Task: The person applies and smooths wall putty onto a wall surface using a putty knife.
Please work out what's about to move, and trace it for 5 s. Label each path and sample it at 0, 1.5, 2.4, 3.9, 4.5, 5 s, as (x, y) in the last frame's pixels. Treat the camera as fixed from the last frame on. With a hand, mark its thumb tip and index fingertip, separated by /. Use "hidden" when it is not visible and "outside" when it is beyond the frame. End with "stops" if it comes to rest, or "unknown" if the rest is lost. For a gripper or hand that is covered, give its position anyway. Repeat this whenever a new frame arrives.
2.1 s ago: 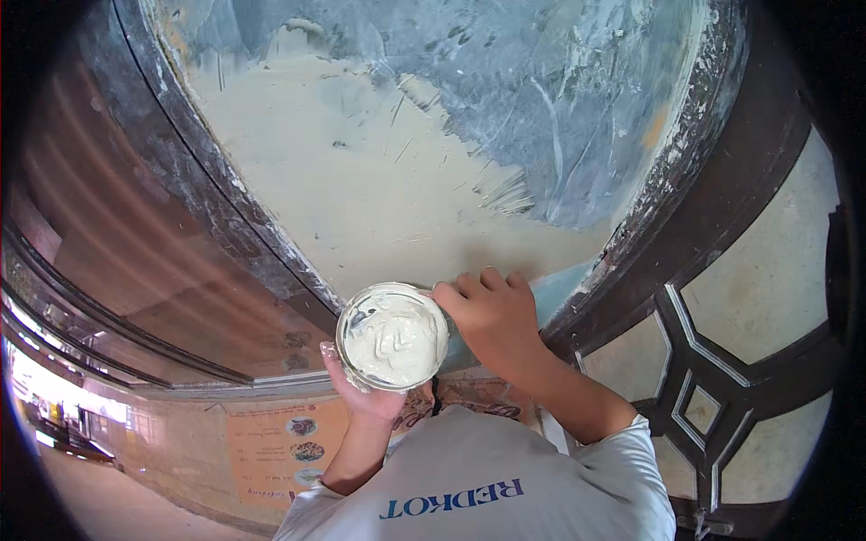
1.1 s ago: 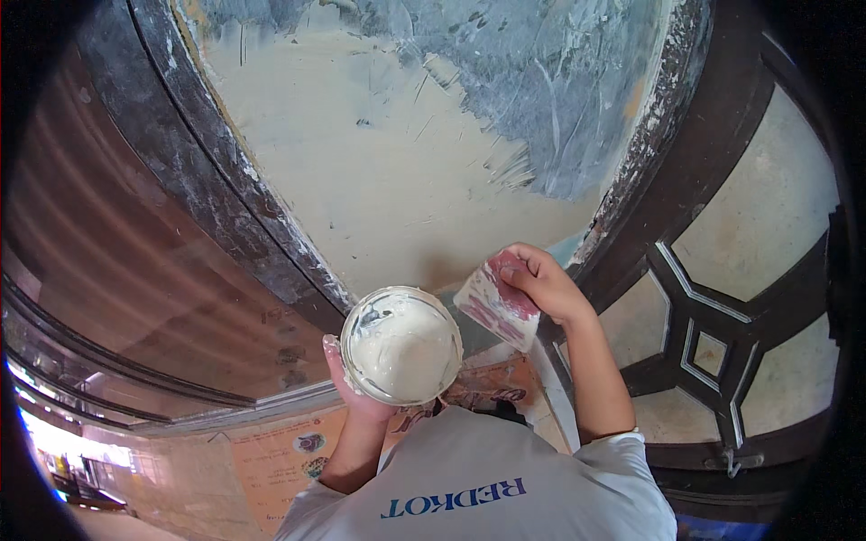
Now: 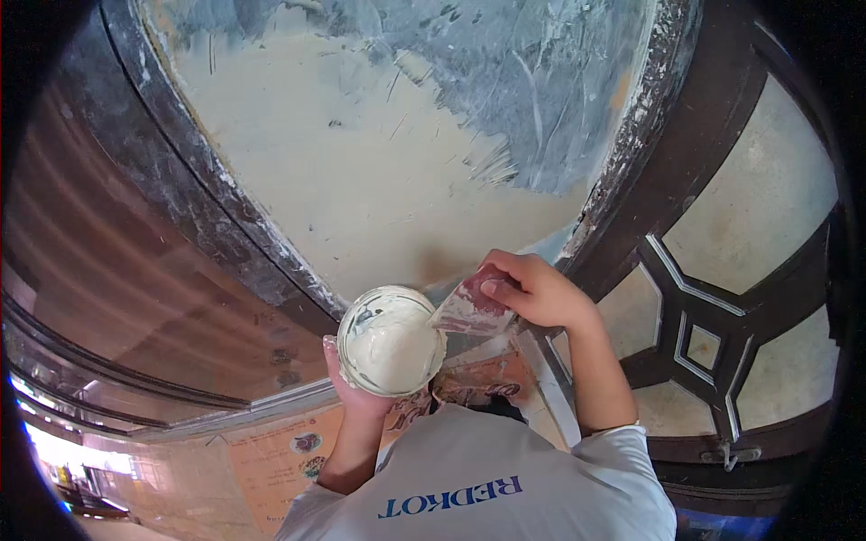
round tub of white putty: (391, 341) (434, 337) (425, 341) (380, 364) (370, 366) (368, 367)
red putty scraper: (476, 304) (549, 144) (563, 177) (518, 189) (409, 207) (402, 150)
left hand: (330, 339)/(369, 308) (366, 350)/(402, 308) (359, 345)/(399, 308) (313, 359)/(364, 331) (304, 365)/(350, 333) (303, 367)/(350, 336)
right hand: (491, 286)/(485, 278) (551, 144)/(559, 142) (565, 177)/(575, 176) (514, 189)/(531, 183) (436, 198)/(456, 172) (428, 130)/(450, 106)

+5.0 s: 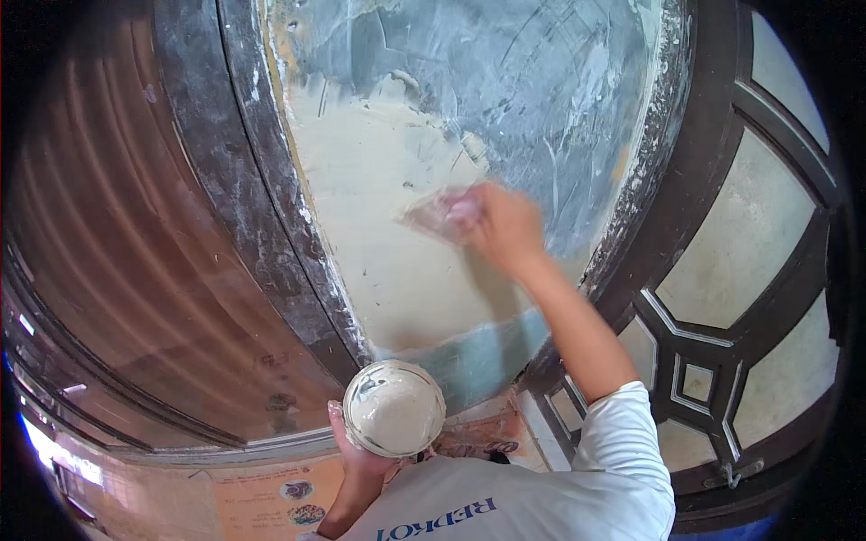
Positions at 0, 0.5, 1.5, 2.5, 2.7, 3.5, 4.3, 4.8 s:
round tub of white putty: (394, 408) (388, 410) (379, 414) (399, 410) (398, 415) (446, 400) (491, 398) (514, 395)
red putty scraper: (445, 215) (449, 94) (477, 101) (533, 279) (543, 297) (556, 289) (538, 332) (539, 338)
left hand: (330, 406)/(377, 379) (329, 406)/(380, 380) (318, 416)/(361, 385) (337, 405)/(383, 382) (337, 411)/(380, 387) (387, 401)/(425, 373) (440, 401)/(470, 373) (469, 399)/(493, 371)
right hand: (469, 200)/(486, 181) (467, 95)/(483, 80) (477, 114)/(490, 101) (540, 280)/(544, 277) (549, 295)/(553, 293) (561, 289)/(562, 290) (546, 326)/(546, 329) (547, 329)/(542, 333)

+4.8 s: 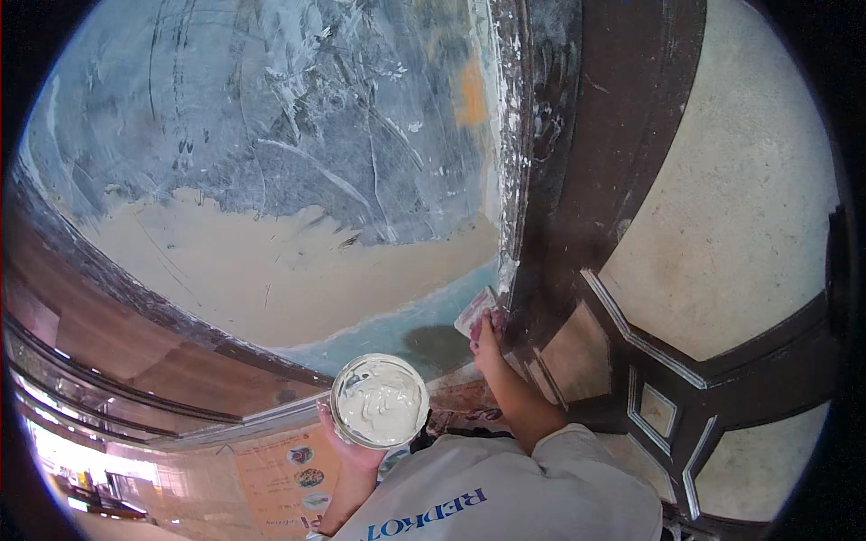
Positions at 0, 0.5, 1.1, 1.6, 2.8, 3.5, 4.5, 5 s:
round tub of white putty: (379, 402) (370, 378) (325, 361) hidden hidden (359, 386) (360, 409) (350, 427)
red putty scraper: (480, 315) (460, 312) (394, 347) (363, 337) (342, 364) (398, 340) (446, 306) (413, 232)
left hand: (321, 403)/(355, 374) (308, 384)/(342, 351) (263, 377)/(294, 339) unknown
right hand: (487, 307)/(489, 308) (443, 296)/(440, 313) (375, 325)/(372, 323) (354, 318)/(375, 302) (325, 356)/(322, 325) (408, 327)/(403, 310) (444, 296)/(450, 281) (410, 236)/(424, 221)

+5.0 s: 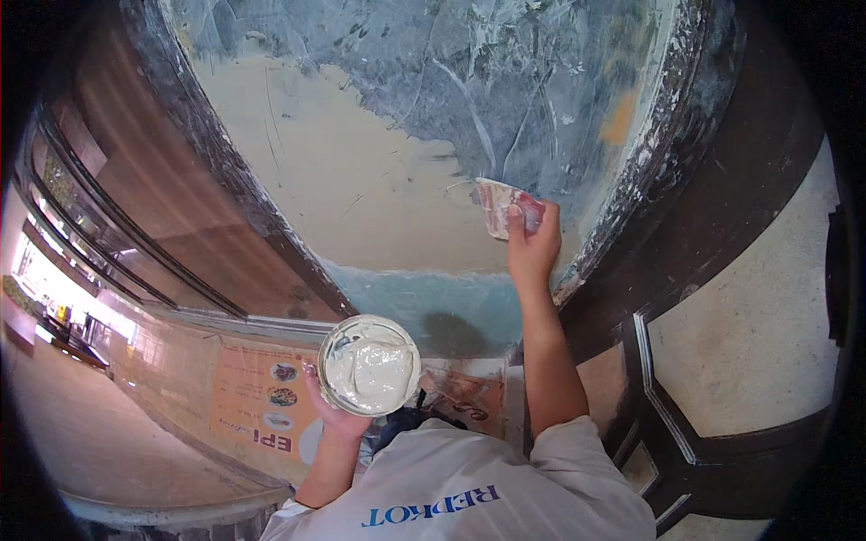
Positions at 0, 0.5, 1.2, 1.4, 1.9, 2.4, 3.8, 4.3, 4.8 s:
round tub of white putty: (368, 365) (363, 355) (355, 327) (353, 319) (353, 306) (364, 317) (350, 329) (343, 326) (338, 327)
red putty scraper: (509, 210) (502, 214) (532, 210) (500, 214) (514, 199) (497, 210) (541, 195) (488, 220) (544, 218)
right hand: (506, 212)/(522, 205) (510, 211)/(528, 206) (526, 210)/(542, 210) (514, 211)/(531, 209) (513, 199)/(533, 198) (503, 211)/(528, 202) (530, 196)/(542, 199) (504, 218)/(522, 214) (539, 216)/(551, 219)

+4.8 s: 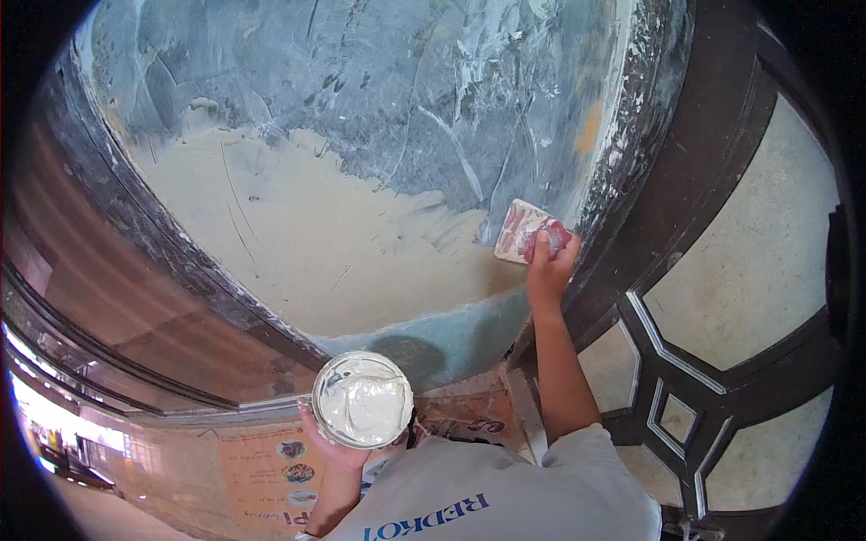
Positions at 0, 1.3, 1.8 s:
red putty scraper: (529, 234) (509, 251) (495, 267)
right hand: (526, 234)/(535, 232) (520, 251)/(528, 249) (515, 255)/(526, 254)

